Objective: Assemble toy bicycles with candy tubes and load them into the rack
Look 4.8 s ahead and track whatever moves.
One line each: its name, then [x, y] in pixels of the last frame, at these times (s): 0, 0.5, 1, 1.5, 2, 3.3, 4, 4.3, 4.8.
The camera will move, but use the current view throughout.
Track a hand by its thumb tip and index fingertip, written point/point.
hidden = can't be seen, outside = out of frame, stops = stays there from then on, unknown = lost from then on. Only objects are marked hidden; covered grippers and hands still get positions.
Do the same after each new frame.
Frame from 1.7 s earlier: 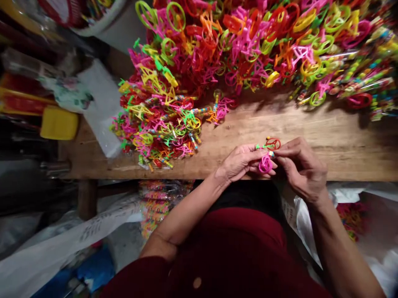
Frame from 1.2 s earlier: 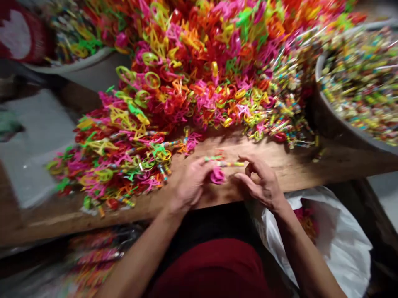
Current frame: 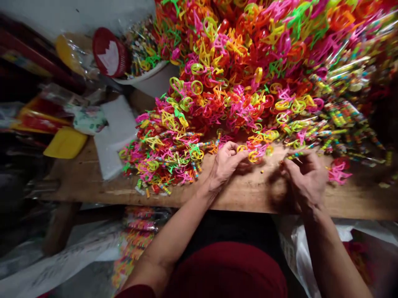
pink toy bicycle with yellow wheels: [250, 153] [244, 150] [254, 153] [262, 154] [263, 165] [268, 180] [254, 168] [250, 168] [247, 164]
candy tube: [300, 153] [277, 164] [284, 157] [281, 157] [295, 164] [272, 172] [258, 158] [253, 152] [250, 144]
orange toy bicycle with green handlebar: hidden hidden hidden [253, 144] [259, 152] [266, 165] [263, 170] [264, 171] [263, 168]
left hand: [252, 149]/[239, 148] [247, 150]/[239, 137] [255, 153]/[251, 144] [265, 154]/[259, 141] [271, 163]/[266, 159] [274, 172]/[264, 175] [253, 161]/[255, 161] [250, 164]/[254, 160] [249, 164]/[252, 159]
right hand: [283, 160]/[289, 156] [278, 164]/[281, 162] [285, 161]/[282, 154] [279, 162]/[279, 155] [288, 169]/[287, 159] [275, 176]/[271, 178] [267, 172]/[265, 169] [261, 170]/[261, 171] [259, 164]/[260, 169]

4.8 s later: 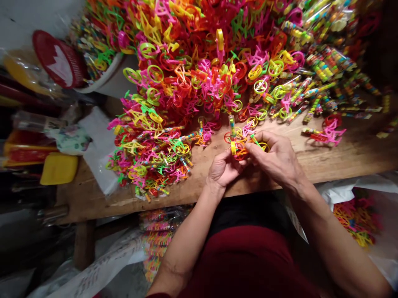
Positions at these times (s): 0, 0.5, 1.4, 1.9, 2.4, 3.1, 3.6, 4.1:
pink toy bicycle with yellow wheels: [235, 147] [242, 145] [234, 145] [231, 153] [229, 161] [241, 140] [197, 136] hidden
candy tube: [233, 126] [236, 130] [228, 131] [222, 137] [217, 146] [232, 133] [185, 120] hidden
orange toy bicycle with green handlebar: [250, 147] [255, 147] [253, 147] [253, 153] [250, 161] [260, 149] [264, 147] [268, 145]
left hand: [237, 147]/[238, 141] [240, 150]/[240, 144] [237, 151]/[240, 140] [238, 152]/[232, 146] [230, 160]/[227, 150] [244, 148]/[241, 146] [195, 137]/[187, 131] [147, 131]/[122, 113]
right hand: [242, 144]/[245, 149] [248, 142]/[253, 146] [249, 140]/[250, 146] [250, 154]/[249, 156] [242, 164]/[242, 159] [256, 148]/[260, 146] [263, 143]/[262, 143] [272, 141]/[266, 141]

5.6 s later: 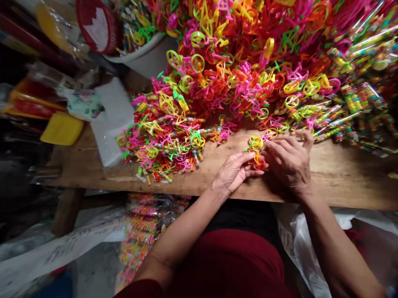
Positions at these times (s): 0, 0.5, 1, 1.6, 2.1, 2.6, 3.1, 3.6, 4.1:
orange toy bicycle with green handlebar: [257, 153] [267, 155] [264, 151] [269, 163] [269, 165] [271, 169] [251, 156] hidden hidden
candy tube: hidden [275, 155] [277, 158] [278, 161] [277, 165] [277, 169] [268, 159] hidden hidden
left hand: [253, 155]/[257, 154] [267, 154]/[268, 155] [263, 149]/[266, 148] [268, 159]/[269, 162] [273, 163]/[270, 166] [278, 167]/[270, 171] [255, 152]/[247, 157] [189, 111]/[185, 106] [251, 138]/[252, 136]
right hand: [267, 152]/[262, 147] [275, 158]/[270, 155] [296, 147]/[292, 142] [279, 166]/[277, 159] [279, 168]/[277, 164] [279, 172]/[276, 170] [255, 158]/[259, 154] [285, 166]/[278, 161] [337, 144]/[326, 138]

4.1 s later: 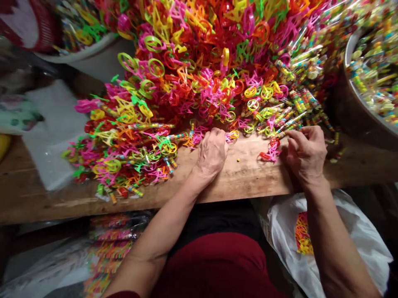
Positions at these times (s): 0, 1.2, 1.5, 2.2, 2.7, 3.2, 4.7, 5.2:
pink toy bicycle with yellow wheels: [229, 137] [241, 161] [243, 161] [244, 168] [169, 132] hidden hidden hidden
candy tube: [285, 133] [250, 163] [250, 162] [248, 168] [192, 136] hidden hidden hidden
left hand: [222, 141]/[224, 139] [241, 162]/[243, 163] [246, 161]/[246, 163] [250, 167]/[244, 170] [174, 135]/[168, 138] [148, 112]/[136, 92] [257, 168]/[257, 172] [261, 170]/[260, 171]
right hand: [292, 140]/[284, 135] [252, 166]/[250, 162] [251, 167]/[249, 161] [251, 173]/[248, 171] [247, 156]/[243, 143] [265, 131]/[274, 128] [265, 163]/[261, 158] [270, 152]/[261, 148]

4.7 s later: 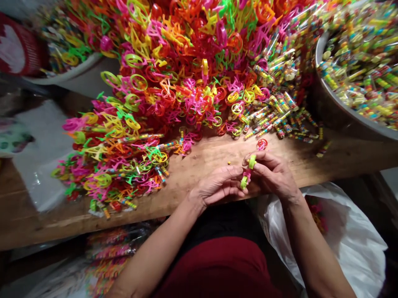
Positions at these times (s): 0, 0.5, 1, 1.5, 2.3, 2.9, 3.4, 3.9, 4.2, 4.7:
pink toy bicycle with lime wheels: [248, 172] [244, 173] [235, 160] [232, 161] [241, 165] [239, 170] [134, 144] hidden hidden hidden
candy tube: hidden hidden hidden [246, 156] [247, 163] [244, 170] [163, 142] hidden hidden hidden
pink toy bicycle with red wheels: [261, 147] [261, 147] [261, 147] [261, 147] [261, 147] [261, 147] [261, 147] [261, 147] [261, 147] [255, 152]
candy tube: hidden hidden hidden hidden hidden hidden hidden [281, 129] [289, 153] [284, 157]
left hand: [245, 170]/[246, 174] [249, 172]/[249, 172] [237, 159]/[236, 160] [233, 159]/[235, 158] [239, 164]/[243, 164] [245, 167]/[242, 168] [146, 145]/[139, 145] unknown
right hand: [252, 164]/[248, 160] [256, 153]/[248, 150] [276, 134]/[277, 134] [242, 159]/[248, 156] [250, 164]/[246, 162] [249, 172]/[245, 168] [251, 156]/[250, 145] [278, 133]/[282, 127] [281, 151]/[288, 152] [280, 154]/[281, 151]

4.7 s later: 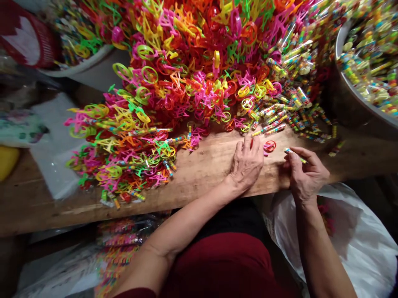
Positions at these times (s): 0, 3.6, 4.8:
pink toy bicycle with red and lime wheels: hidden [191, 128] [243, 160]
left hand: [262, 153]/[263, 144] [185, 119]/[195, 119] [245, 157]/[245, 160]

